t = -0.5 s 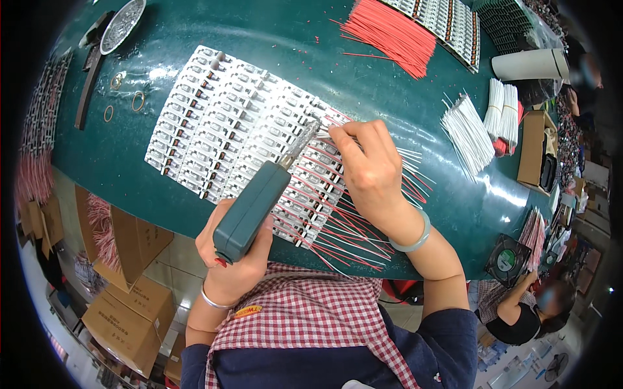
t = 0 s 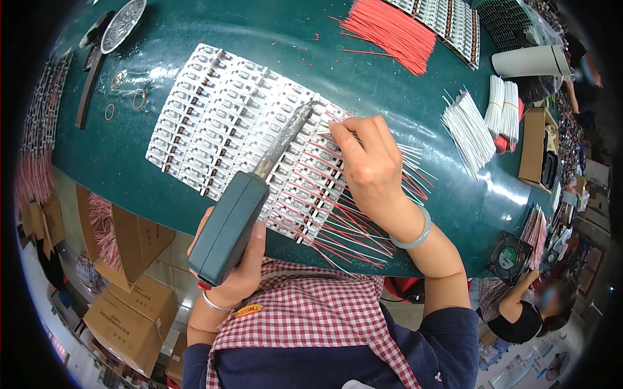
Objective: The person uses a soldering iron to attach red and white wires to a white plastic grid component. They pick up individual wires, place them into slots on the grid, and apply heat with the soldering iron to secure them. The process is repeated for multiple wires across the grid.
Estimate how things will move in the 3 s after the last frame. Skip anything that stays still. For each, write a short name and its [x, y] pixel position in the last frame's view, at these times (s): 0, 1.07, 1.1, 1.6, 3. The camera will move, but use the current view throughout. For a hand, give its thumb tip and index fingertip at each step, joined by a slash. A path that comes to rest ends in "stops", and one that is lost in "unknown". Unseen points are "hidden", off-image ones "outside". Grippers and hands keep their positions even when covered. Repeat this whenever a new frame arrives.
dark green soldering gun: [239, 209] [257, 208] [258, 210] [252, 213] [258, 221]
thin white wires: [358, 139] [353, 146] [353, 146] [352, 146] [349, 158]
left hand: [256, 228]/[245, 212] [263, 230]/[255, 219] [263, 230]/[256, 219] [259, 232]/[253, 221] [260, 236]/[255, 229]
right hand: [344, 148]/[339, 126] [338, 155]/[334, 134] [338, 155]/[334, 134] [337, 154]/[333, 135] [336, 166]/[330, 147]

